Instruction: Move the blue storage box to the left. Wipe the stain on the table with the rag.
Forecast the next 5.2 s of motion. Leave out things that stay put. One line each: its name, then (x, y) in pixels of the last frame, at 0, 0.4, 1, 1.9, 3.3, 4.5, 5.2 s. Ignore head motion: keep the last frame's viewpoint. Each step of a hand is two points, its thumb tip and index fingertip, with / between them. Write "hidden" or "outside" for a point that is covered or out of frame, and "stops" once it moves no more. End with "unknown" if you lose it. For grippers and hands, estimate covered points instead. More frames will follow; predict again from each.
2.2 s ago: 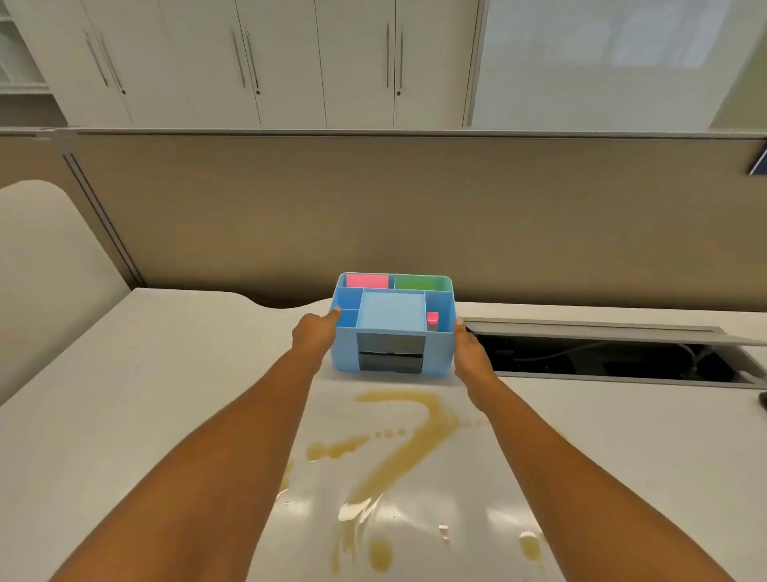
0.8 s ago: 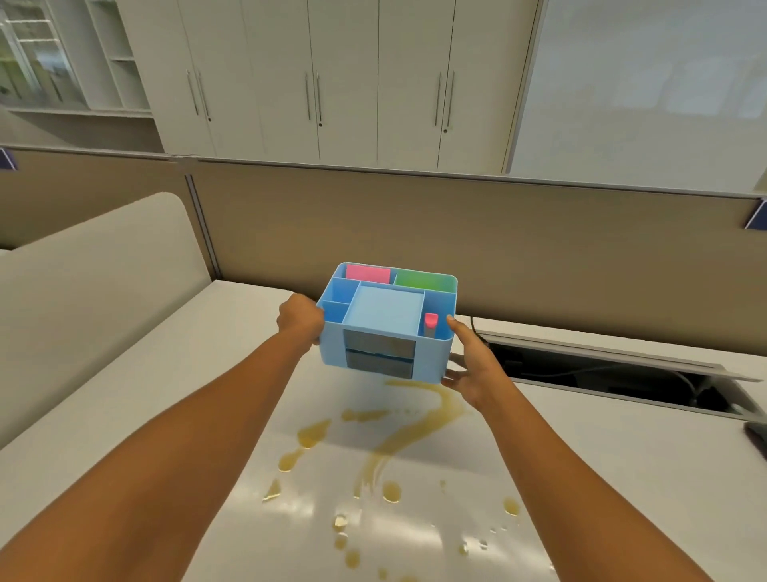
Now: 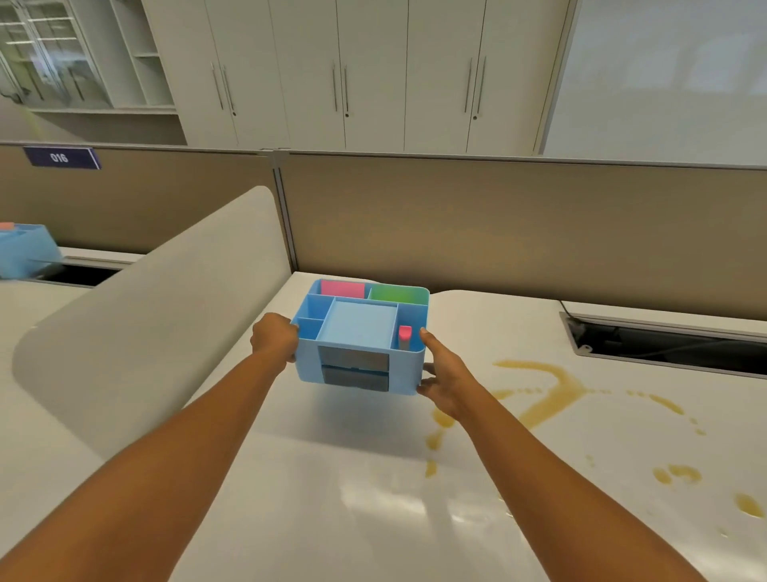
blue storage box: (361, 336) (305, 348) (301, 355) (297, 354) (258, 349) (265, 348) (265, 348)
left hand: (295, 323)/(293, 330) (235, 337)/(231, 344) (228, 344)/(224, 351) (280, 353)/(293, 323) (279, 344)/(279, 322) (568, 480)/(542, 514) outside
right hand: (419, 331)/(416, 338) (347, 342)/(346, 348) (334, 348)/(334, 355) (333, 344)/(335, 344) (299, 359)/(307, 365) (678, 508)/(618, 462) outside

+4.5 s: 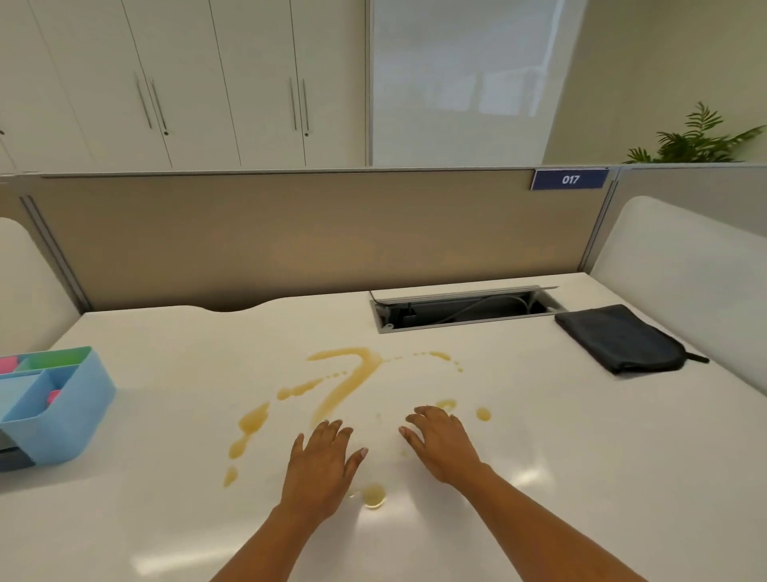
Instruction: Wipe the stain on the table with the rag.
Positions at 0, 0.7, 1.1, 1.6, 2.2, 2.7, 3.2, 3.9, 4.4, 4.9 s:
dark gray rag: (621, 338) (621, 338) (621, 338) (627, 339) (569, 322) (498, 379) (481, 390) (468, 374) (430, 361) (383, 354)
left hand: (355, 437)/(349, 475) (562, 377)/(519, 362) (543, 367)/(521, 397) (545, 364)/(517, 386) (506, 363)/(487, 398) (435, 386)/(406, 378) (400, 372)/(380, 362) (313, 337)/(295, 323) (300, 344)/(288, 337) (292, 351)/(285, 337)
right hand: (414, 428)/(406, 410) (581, 358)/(580, 351) (594, 342)/(594, 335) (604, 340)/(605, 344) (588, 284)/(584, 285) (461, 353)/(461, 363) (441, 370)/(455, 355) (420, 358)/(432, 336) (387, 345)/(393, 330) (340, 344)/(346, 326)

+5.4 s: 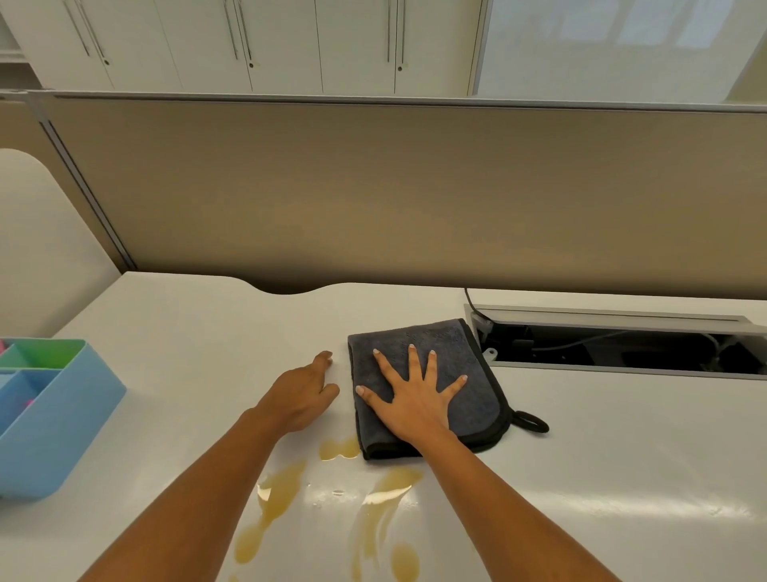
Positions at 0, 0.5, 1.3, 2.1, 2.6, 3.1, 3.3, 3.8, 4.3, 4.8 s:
dark gray rag: (424, 390) (409, 401) (446, 481) (454, 518) (440, 459) (387, 410) (358, 401) (275, 415) (240, 475) (222, 541)
left hand: (333, 377)/(330, 347) (328, 380)/(332, 351) (198, 497)/(217, 429) (161, 570)/(175, 478) (183, 538)/(178, 477) (195, 543)/(178, 475) (200, 540)/(182, 473) (196, 538)/(176, 470) (189, 539)/(190, 482) (133, 562)/(155, 498)
right hand: (355, 386)/(377, 344) (346, 408)/(355, 364) (374, 494)/(389, 420) (375, 515)/(413, 438) (364, 462)/(393, 403) (320, 420)/(338, 375) (290, 415)/(308, 373) (220, 414)/(216, 406) (185, 499)/(184, 474) outside/(157, 518)

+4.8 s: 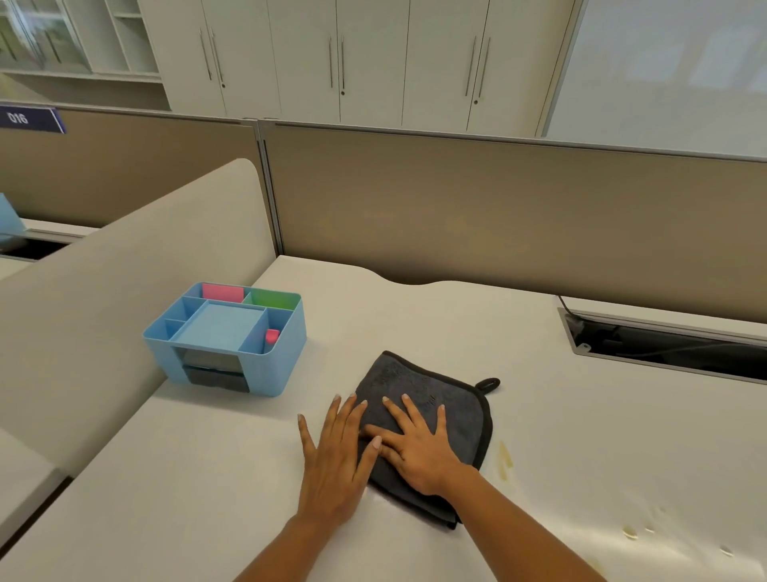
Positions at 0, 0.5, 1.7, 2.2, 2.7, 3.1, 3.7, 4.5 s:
dark gray rag: (417, 432) (410, 431) (367, 431) (373, 460) (412, 489) (446, 481) (522, 447) (524, 447)
left hand: (372, 429)/(365, 401) (293, 443)/(277, 419) (293, 439)/(278, 404) (296, 447)/(280, 416) (306, 469)/(293, 432) (347, 501)/(324, 450) (352, 500)/(323, 454) (358, 485)/(327, 453)
right hand: (378, 445)/(357, 418) (361, 426)/(388, 382) (291, 447)/(284, 416) (301, 480)/(286, 458) (347, 511)/(321, 487) (387, 497)/(361, 474) (459, 446)/(438, 421) (470, 436)/(471, 403)

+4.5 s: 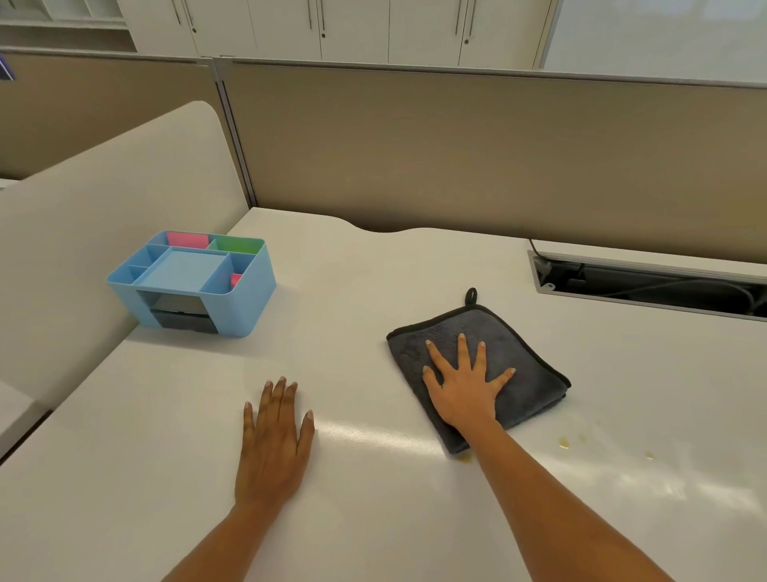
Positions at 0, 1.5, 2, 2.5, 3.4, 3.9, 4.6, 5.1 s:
dark gray rag: (476, 374) (485, 524) (594, 531) (647, 495) (625, 471) (612, 437) (503, 363) (435, 356)
left hand: (311, 405)/(292, 384) (350, 471)/(333, 449) (382, 495)/(359, 476) (398, 490)/(359, 473) (414, 491)/(369, 456) (423, 498)/(372, 449) (412, 489)/(372, 451) (408, 483)/(371, 453)
right hand: (425, 366)/(429, 337) (426, 573)/(409, 492) (546, 569)/(515, 483) (623, 513)/(587, 434) (578, 443)/(626, 411) (564, 414)/(596, 383) (457, 349)/(484, 322) (390, 354)/(412, 321)

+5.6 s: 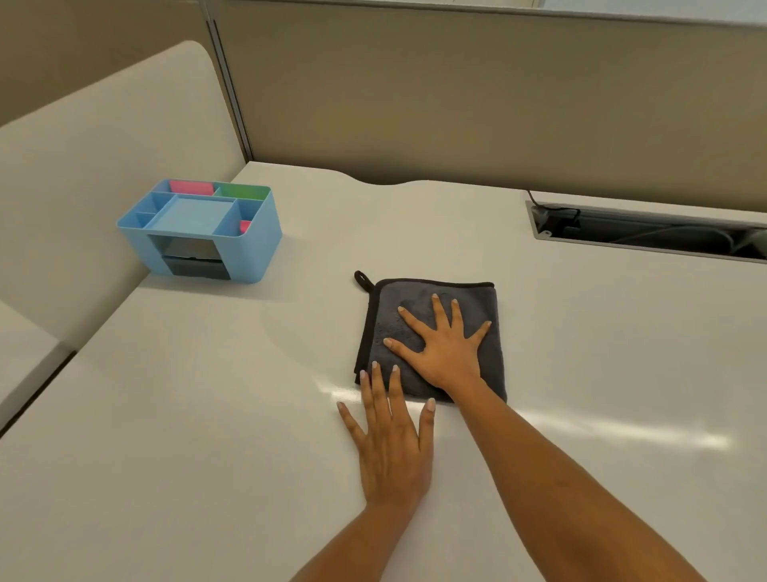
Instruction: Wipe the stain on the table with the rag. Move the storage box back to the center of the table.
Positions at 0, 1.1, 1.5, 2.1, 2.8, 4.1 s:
blue storage box: (201, 229) (201, 229) (201, 229) (200, 229) (260, 246) (445, 181)
dark gray rag: (433, 340) (448, 360) (449, 338) stops
left hand: (423, 395)/(389, 374) (223, 287)/(228, 290) (159, 239)/(146, 249) (160, 230)/(145, 236) (184, 231)/(192, 246) (393, 163)/(388, 173)
right hand: (390, 341)/(403, 303) (361, 303)/(387, 312) (238, 228)/(266, 245) (243, 226)/(255, 234) (313, 247)/(316, 249) (511, 179)/(513, 179)

